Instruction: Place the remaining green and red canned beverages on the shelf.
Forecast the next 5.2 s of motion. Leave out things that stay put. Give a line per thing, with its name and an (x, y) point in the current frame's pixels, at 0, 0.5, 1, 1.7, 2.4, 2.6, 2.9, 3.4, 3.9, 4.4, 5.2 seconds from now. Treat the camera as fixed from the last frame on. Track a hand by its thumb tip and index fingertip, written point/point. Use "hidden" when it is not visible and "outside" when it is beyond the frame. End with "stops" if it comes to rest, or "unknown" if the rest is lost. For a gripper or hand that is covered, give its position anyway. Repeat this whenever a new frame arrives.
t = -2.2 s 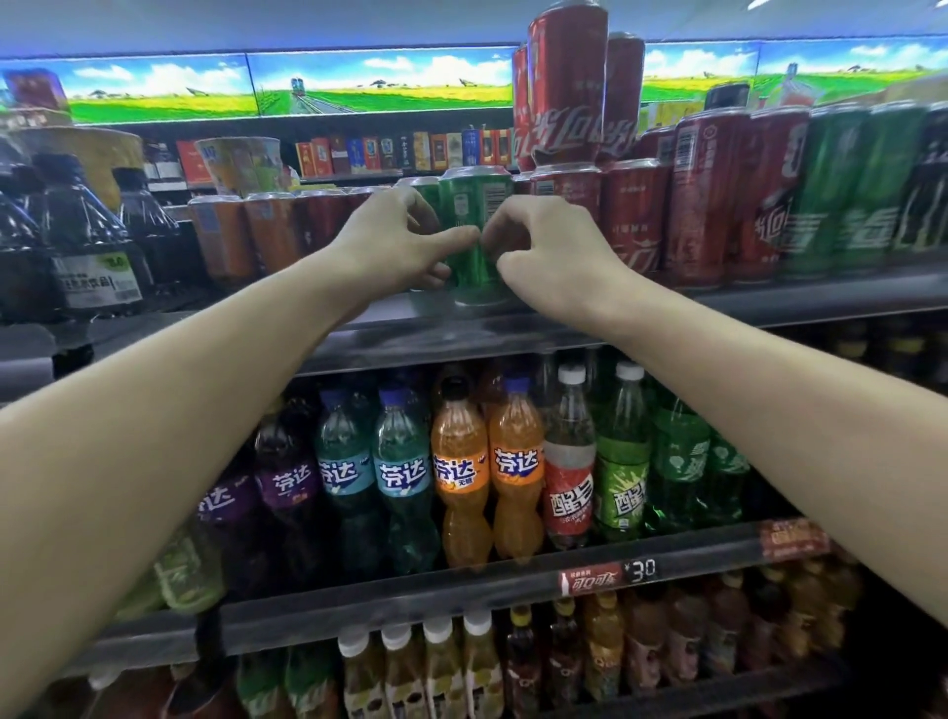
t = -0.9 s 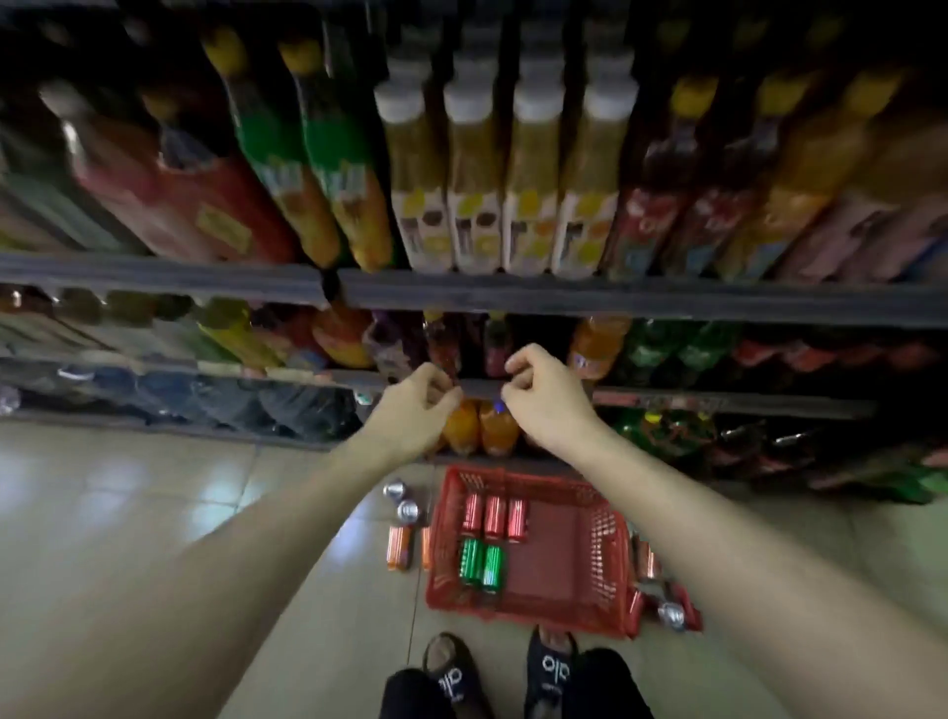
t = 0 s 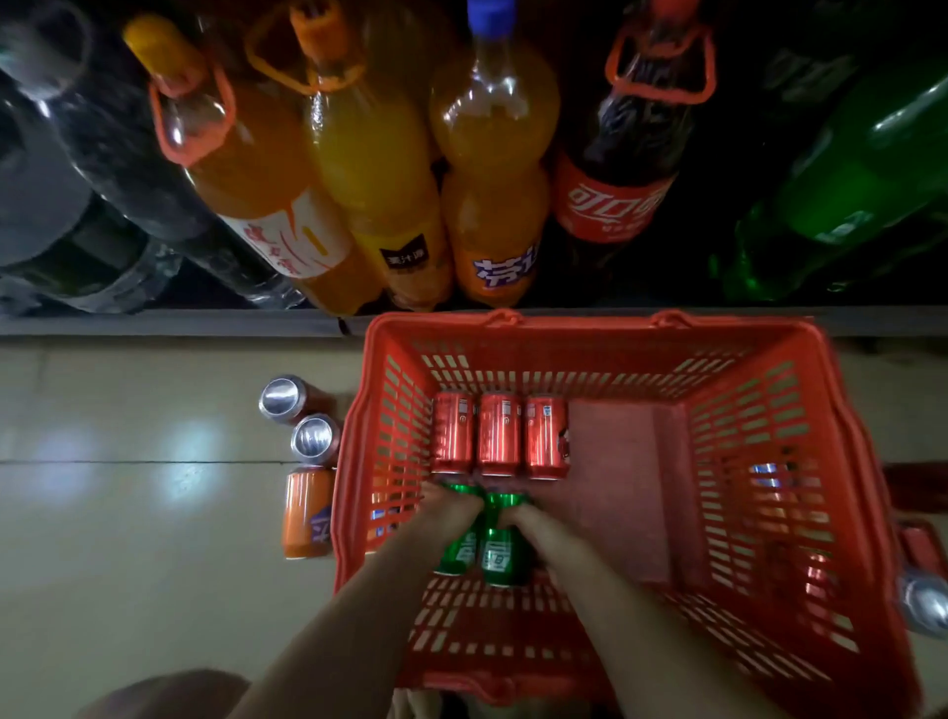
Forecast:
green Sprite can: (459, 537) (467, 538) (469, 515) hidden hidden hidden hidden hidden hidden hidden hidden
green Sprite can: (505, 540) (515, 539) (538, 517) hidden hidden hidden hidden hidden hidden hidden hidden
left hand: (484, 506)/(450, 493) (489, 534)/(477, 519) (496, 499)/(487, 468) unknown
right hand: (494, 527)/(493, 524) (507, 531)/(498, 523) (525, 515)/(504, 495) unknown

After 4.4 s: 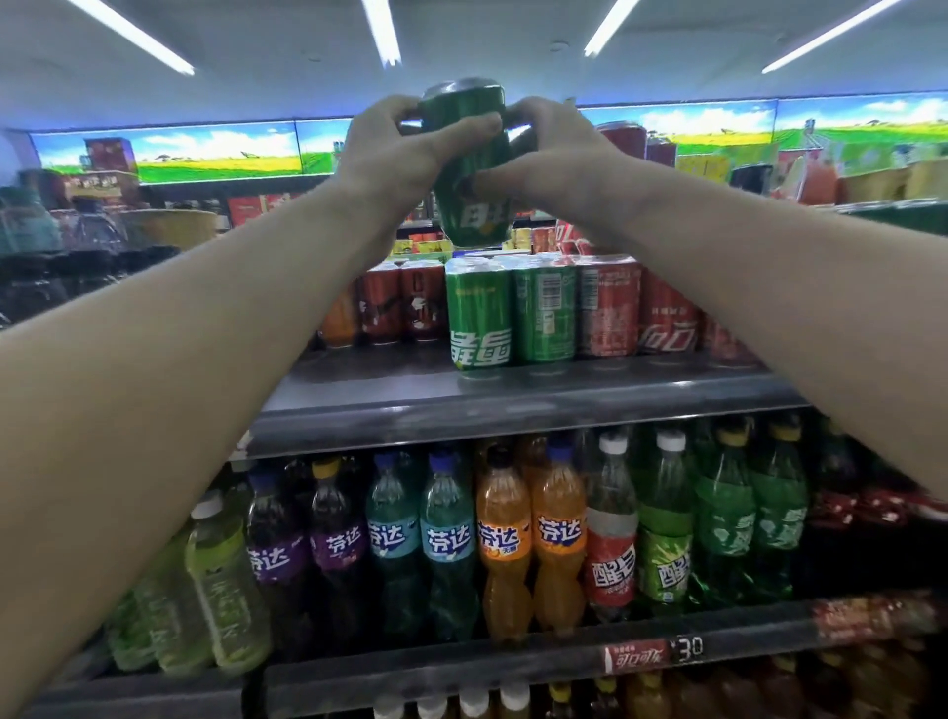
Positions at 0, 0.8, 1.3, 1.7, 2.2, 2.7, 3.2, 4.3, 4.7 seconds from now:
green Sprite can: (470, 163) (464, 201) stops
left hand: (508, 123)/(451, 124) (468, 270)/(470, 274) (470, 270)/(456, 260) (470, 270)/(453, 255) (474, 269)/(454, 258) (475, 273)/(453, 258) (475, 254)/(443, 249) outside outside
right hand: (466, 195)/(486, 136) (448, 218)/(481, 192) (449, 222)/(476, 199) (453, 227)/(492, 197) (457, 244)/(482, 219) (449, 248)/(482, 217) (465, 191)/(513, 157) outside outside

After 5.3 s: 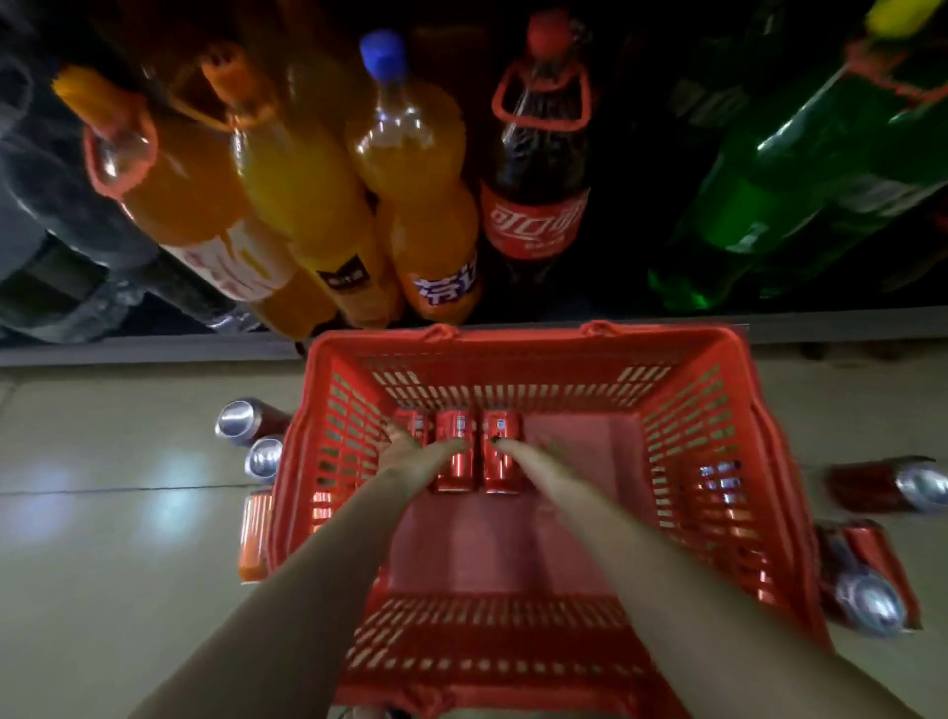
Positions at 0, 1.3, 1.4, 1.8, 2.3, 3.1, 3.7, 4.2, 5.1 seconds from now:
red cola can: (413, 431) (466, 444) (455, 444) hidden hidden hidden hidden hidden hidden
red cola can: (456, 449) (498, 424) (491, 419) hidden hidden hidden hidden hidden hidden
red cola can: (502, 449) (534, 420) (538, 415) hidden hidden hidden hidden hidden hidden
left hand: (475, 439)/(398, 427) (485, 416)/(485, 413) (479, 414)/(477, 402) unknown
right hand: (480, 437)/(498, 445) (509, 435)/(499, 426) (507, 433)/(496, 420) unknown

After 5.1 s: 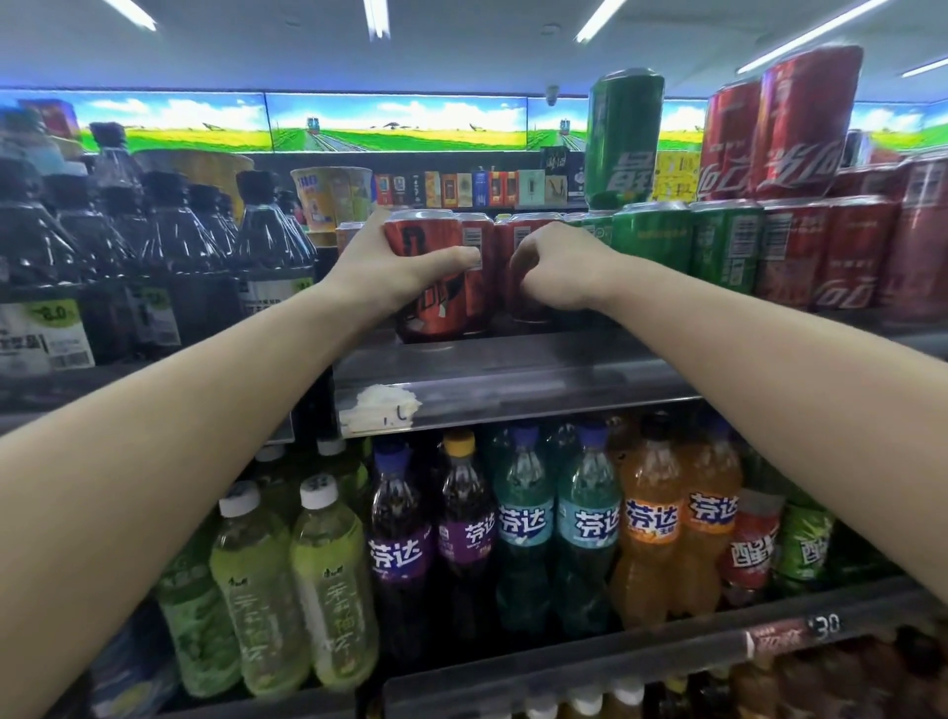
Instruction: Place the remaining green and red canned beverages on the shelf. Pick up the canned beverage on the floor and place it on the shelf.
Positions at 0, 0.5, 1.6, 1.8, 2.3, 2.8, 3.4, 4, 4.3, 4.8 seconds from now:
red cola can: (430, 276) (428, 277) (427, 274) (427, 275) (510, 269) (491, 268) (558, 272) hidden hidden hidden
red cola can: (526, 267) (511, 260) (538, 243) (538, 243) (538, 243) (538, 243) (538, 243) hidden hidden hidden
left hand: (485, 254)/(450, 242) (481, 251)/(464, 251) (475, 254)/(456, 265) (465, 281)/(449, 279) (542, 283)/(510, 295) (486, 309)/(477, 274) (568, 361)/(565, 346) outside outside outside
right hand: (534, 284)/(514, 288) (506, 291)/(496, 260) (486, 303)/(457, 294) (511, 269)/(482, 254) (546, 256)/(521, 254) (538, 293)/(524, 291) (634, 296)/(619, 284) outside outside outside

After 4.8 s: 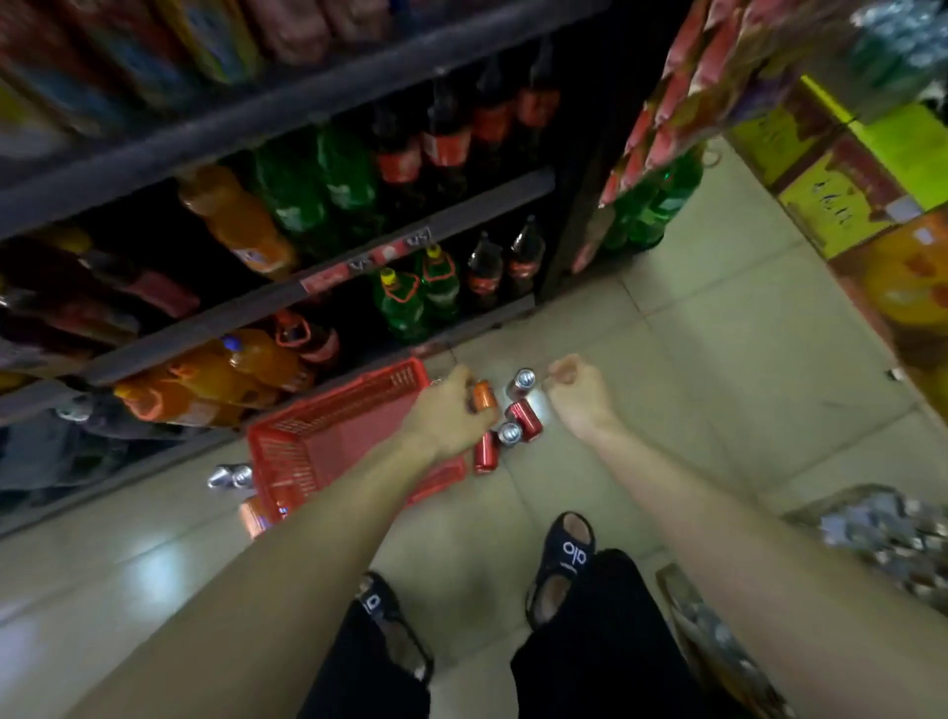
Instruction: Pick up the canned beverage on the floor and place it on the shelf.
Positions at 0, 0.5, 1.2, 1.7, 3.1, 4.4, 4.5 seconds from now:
red cola can: (526, 420) (526, 420) (524, 418) (524, 439) hidden hidden hidden
red cola can: (507, 433) (507, 433) (510, 437) (505, 453) hidden hidden hidden
left hand: (492, 410)/(474, 391) (518, 440)/(498, 434) (525, 442)/(505, 422) (512, 442)/(501, 442) unknown
right hand: (552, 391)/(543, 378) (545, 429)/(547, 414) (525, 440)/(527, 421) (529, 454)/(515, 435) unknown

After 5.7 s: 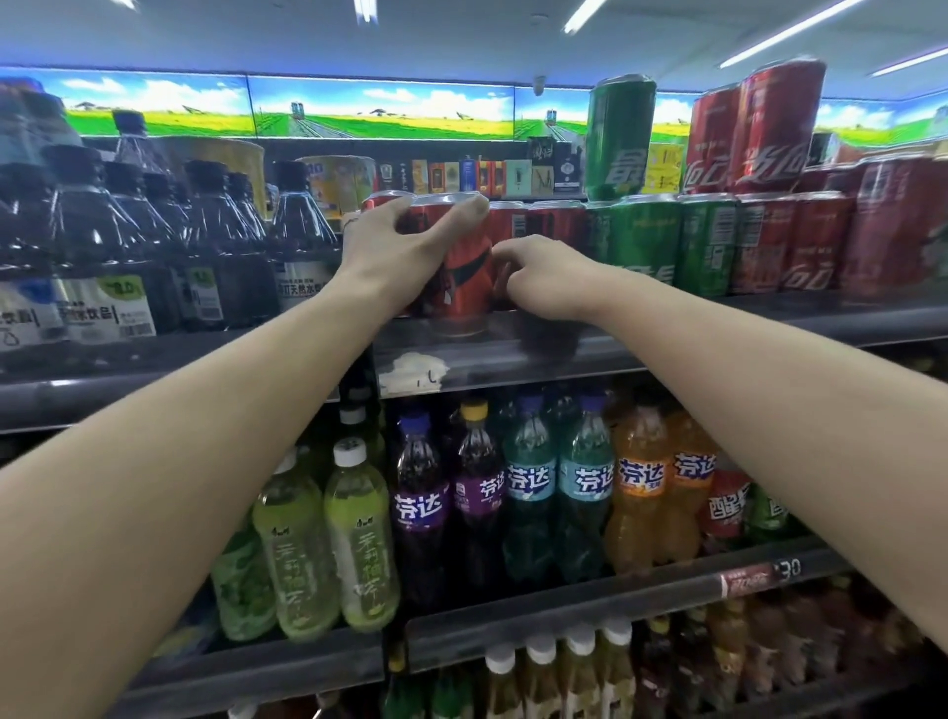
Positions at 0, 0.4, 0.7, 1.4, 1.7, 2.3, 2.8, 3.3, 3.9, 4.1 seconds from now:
red cola can: (453, 258) (475, 258) (514, 256) (576, 249) (581, 248) (591, 250) hidden hidden hidden hidden
red cola can: (388, 237) (412, 231) (433, 258) (501, 256) (513, 252) (519, 247) hidden hidden hidden hidden
left hand: (487, 199)/(449, 244) (508, 197)/(478, 235) (459, 168)/(479, 230) (516, 255)/(468, 202) (541, 257)/(494, 272) (544, 265)/(468, 236) (501, 705)/(488, 687) outside outside outside
right hand: (517, 284)/(477, 285) (484, 293)/(474, 252) (494, 276)/(511, 242) (557, 266)/(613, 200) (567, 266)/(615, 200) (608, 271)/(632, 210) (561, 651)/(565, 634) outside outside outside

